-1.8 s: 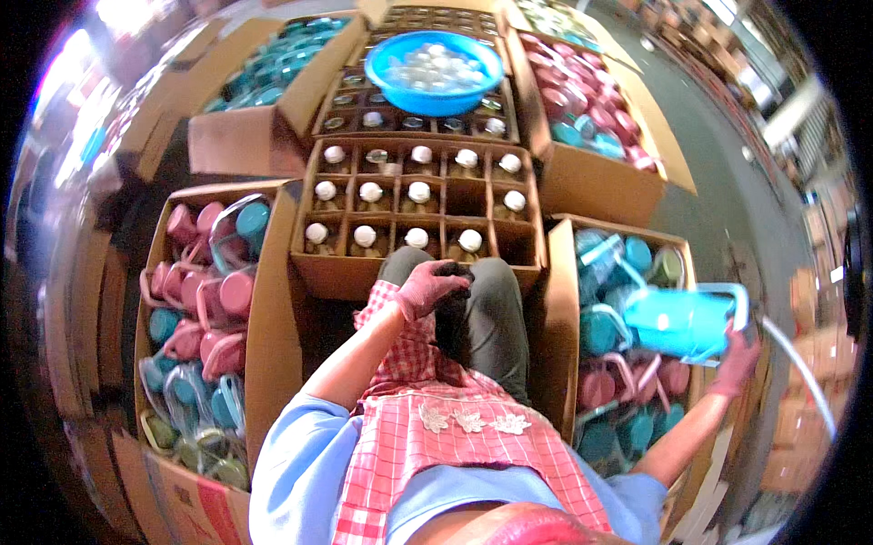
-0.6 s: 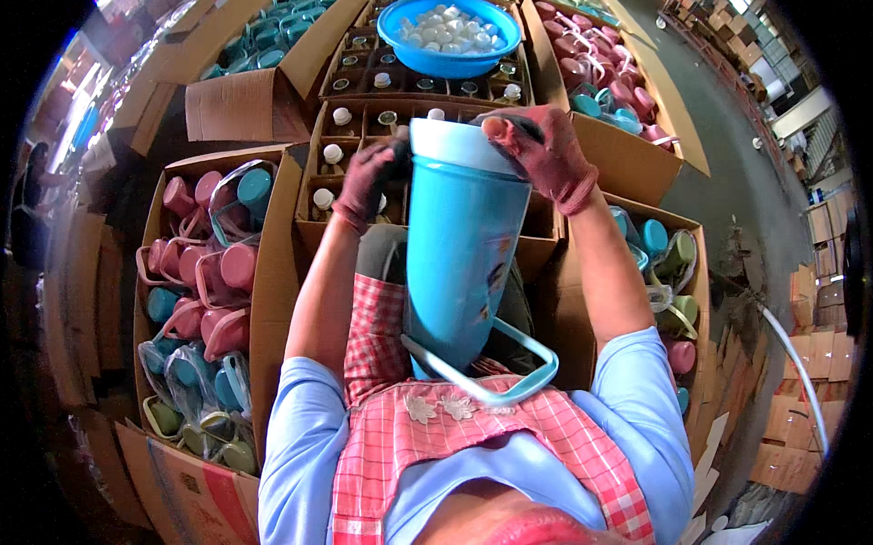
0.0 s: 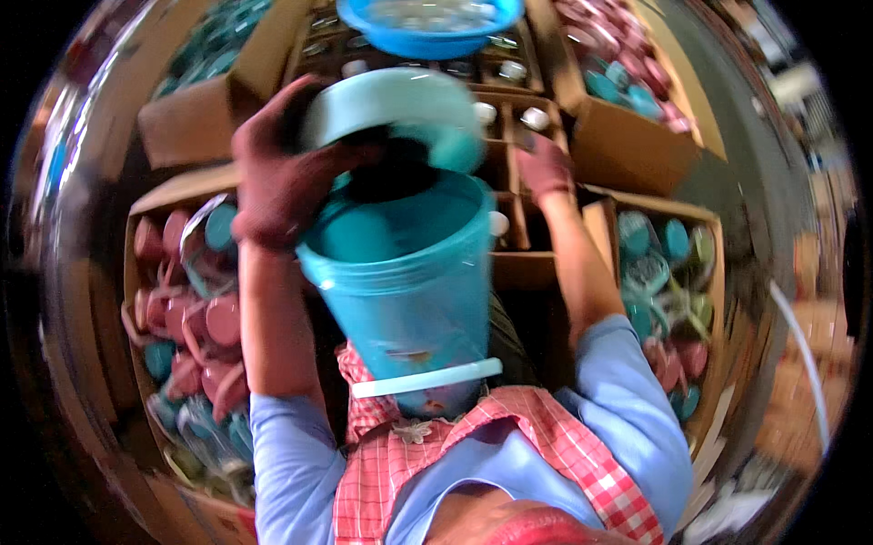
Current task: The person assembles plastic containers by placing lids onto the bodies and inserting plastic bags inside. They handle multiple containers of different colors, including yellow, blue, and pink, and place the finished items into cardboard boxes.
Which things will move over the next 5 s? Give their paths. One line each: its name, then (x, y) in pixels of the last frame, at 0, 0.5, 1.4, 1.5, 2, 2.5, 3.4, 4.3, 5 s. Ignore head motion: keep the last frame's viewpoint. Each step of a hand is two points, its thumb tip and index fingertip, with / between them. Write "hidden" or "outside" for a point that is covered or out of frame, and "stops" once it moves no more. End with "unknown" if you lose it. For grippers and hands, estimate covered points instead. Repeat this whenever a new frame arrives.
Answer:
blue thermos body: (409, 300) (504, 269) (489, 368) (496, 359) (482, 344) (490, 344) (485, 341) (458, 351) (475, 336)
light blue thermos base lid: (396, 120) (460, 93) (255, 151) (263, 126) (404, 51) (535, 22) (497, 224) (451, 219) (531, 216)
silver glass thermos liner: (529, 153) (578, 134) (510, 243) (519, 252) (464, 234) (487, 218) hidden hidden hidden
left hand: (378, 144)/(351, 82) (426, 118)/(447, 120) (330, 102)/(373, 82) (335, 94)/(374, 77) (265, 41)/(302, 19) (485, 78)/(487, 1) (396, 248)/(423, 168) (340, 173)/(379, 157) (532, 263)/(517, 170)
right hand: (516, 152)/(523, 139) (583, 130)/(592, 91) (608, 235)/(514, 111) (568, 242)/(499, 145) (476, 205)/(498, 161) (531, 43)/outside (622, 199)/(559, 151) (611, 215)/(507, 117) (628, 147)/(507, 101)

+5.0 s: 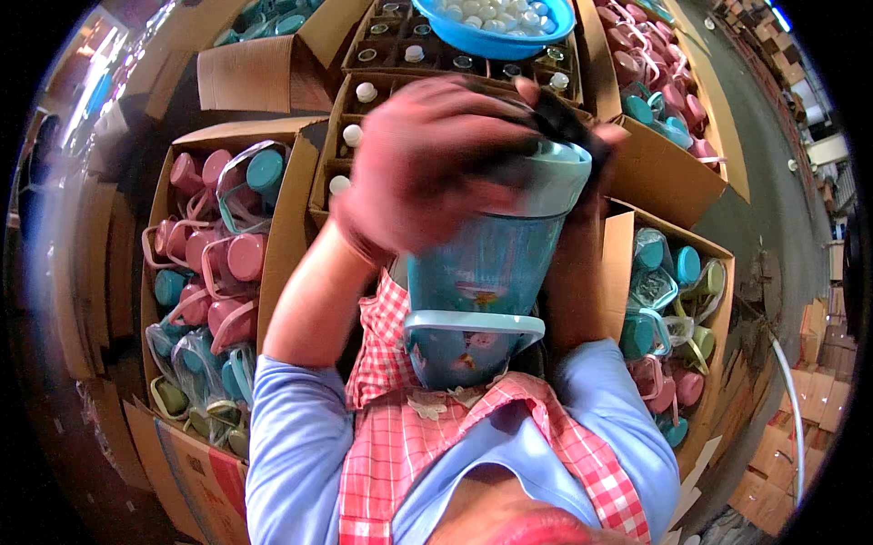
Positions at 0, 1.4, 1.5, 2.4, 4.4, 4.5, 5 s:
blue thermos body: (480, 279) (493, 337) (498, 336) (421, 245) (464, 228) (458, 202) (465, 190)
light blue thermos base lid: (539, 177) (502, 363) (565, 271) (433, 130) (364, 163) (348, 146) (353, 137)
clear plastic bag: hidden hidden hidden (655, 317) (411, 160) (444, 216) (455, 188)
left hand: (534, 205)/(527, 133) (531, 194)/(538, 210) (496, 215)/(507, 236) (368, 201)/(384, 191) (416, 259)/(403, 250) (522, 351)/(515, 328) (210, 201)/(198, 194)
right hand: (630, 132)/(526, 84) (537, 380)/(535, 314) (545, 314)/(545, 266) (677, 317)/(681, 332) (541, 367)/(540, 360) (548, 336)/(553, 313) (607, 268)/(598, 231)

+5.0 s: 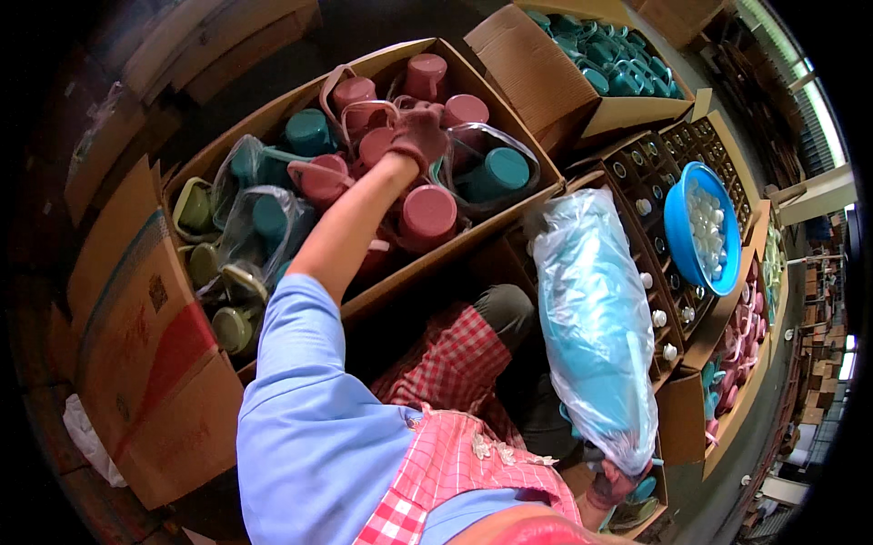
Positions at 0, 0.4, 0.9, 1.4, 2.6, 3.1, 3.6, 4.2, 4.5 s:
blue thermos body: (597, 334) (604, 339) (602, 322) (669, 259) (420, 83) stops
light blue thermos base lid: (580, 225) (588, 227) (586, 215) (650, 143) hidden hidden hidden hidden hidden
clear plastic bag: (595, 327) (602, 333) (600, 314) (666, 253) (409, 107) (409, 107) hidden hidden hidden
pink thermos body: (426, 76) (420, 76) (402, 88) (403, 102) (511, 296) (585, 346) (617, 414) (663, 450) (656, 405)
light pink thermos base lid: hidden hidden hidden (541, 59) (600, 297) (676, 285) (673, 321) (685, 337) (655, 291)
clear plastic bag: hidden hidden (431, 89) (500, 64) (594, 287) (667, 261) (676, 309) (693, 407) (693, 407)
left hand: (445, 127)/(440, 108) (414, 115)/(410, 108) (367, 61)/(357, 49) (263, 175)/(261, 161) (417, 350)/(393, 322) (457, 418)/(463, 406) (534, 439)/(557, 426) (648, 398)/(678, 346) (599, 335)/(623, 262)
right hand: (637, 458)/(645, 433) (667, 453)/(656, 438) (664, 439)/(648, 419) (694, 413)/(709, 389) (516, 94)/(516, 59) (707, 277)/(706, 265) (700, 291)/(706, 281) (712, 339)/(714, 324) (677, 289)/(668, 283)

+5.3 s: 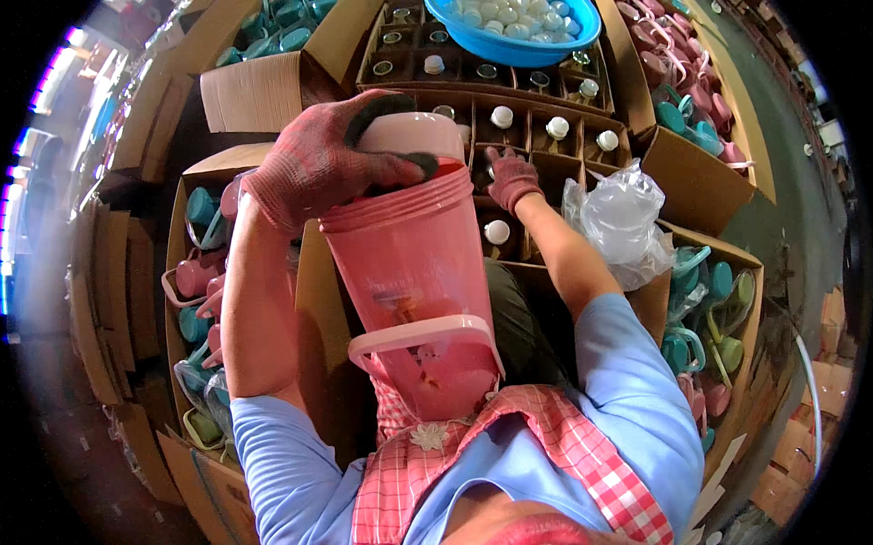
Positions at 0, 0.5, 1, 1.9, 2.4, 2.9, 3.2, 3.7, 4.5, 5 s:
pink thermos body: (416, 300) (451, 315) (451, 315) (451, 315) (478, 304) (474, 312) (463, 322) (469, 343) (462, 352) (465, 332)
light pink thermos base lid: (402, 140) (372, 126) (280, 128) (347, 94) (488, 183) (477, 192) (467, 166) (475, 216) (489, 191) (503, 183)
silver glass thermos liner: (494, 177) (486, 96) (458, 56) (471, 177) hidden hidden hidden hidden hidden hidden
left hand: (394, 166)/(399, 110) (384, 154)/(404, 143) (333, 85)/(359, 65) (314, 172)/(282, 113) (400, 218)/(417, 140) (445, 283)/(445, 141) (397, 194)/(401, 129) (457, 309)/(430, 171) (496, 247)/(459, 173) (473, 237)/(451, 168)
right hand: (489, 184)/(492, 151) (481, 86)/(463, 10) outside (535, 80)/(492, 82) (589, 137)/(556, 136) (576, 191)/(531, 128) (565, 141)/(531, 130) (571, 225)/(535, 152) (548, 146)/(501, 123) (554, 121)/(489, 117)

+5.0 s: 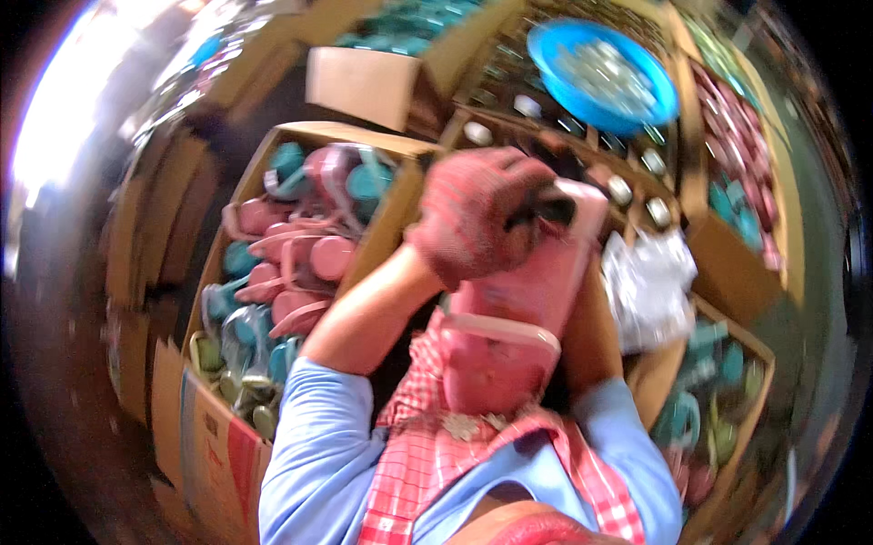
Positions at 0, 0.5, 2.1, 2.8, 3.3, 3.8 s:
pink thermos body: (516, 307) (500, 313) (546, 363) (505, 307) (511, 301) (518, 309)
light pink thermos base lid: (570, 207) (553, 210) (608, 287) (518, 198) (530, 203) (542, 204)
clear plastic bag: (648, 289) (648, 289) (648, 289) (648, 289) (667, 288) (618, 177)
left hand: (541, 234)/(538, 180) (521, 226)/(534, 178) (553, 251)/(566, 255) (435, 265)/(445, 271) (444, 241)/(460, 229) (507, 184)/(524, 184)
right hand: (618, 173)/(570, 158) (641, 177)/(566, 142) (607, 266)/(616, 226) (596, 316)/(611, 287) (610, 259)/(623, 250) (636, 216)/(634, 209)

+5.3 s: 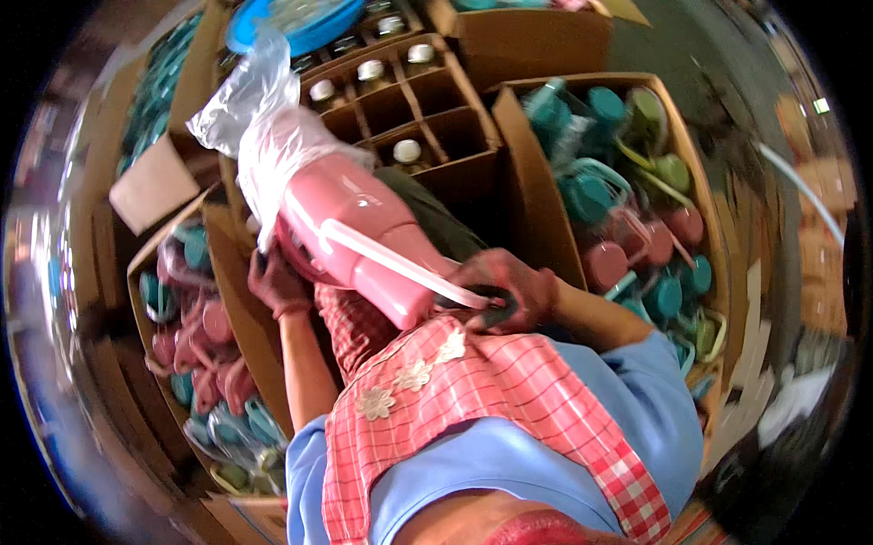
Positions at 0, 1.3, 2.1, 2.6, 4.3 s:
pink thermos body: (348, 225) (356, 104) (679, 93) (682, 163) (645, 209)
light pink thermos base lid: (284, 143) hidden (693, 184) hidden hidden
clear plastic bag: (266, 129) (412, 135) (698, 122) (748, 201) (677, 226)
blue thermos in clear bag: (587, 195) (587, 195) (587, 195) (587, 195) (669, 166)
left hand: (271, 243)/(274, 235) (298, 28)/(295, 3) outside (643, 105)/(642, 90) (504, 184)/(520, 166)
right hand: (468, 322)/(446, 302) (613, 200)/(626, 201) (654, 139)/(651, 133) (635, 190)/(638, 182) (819, 271)/(828, 242)

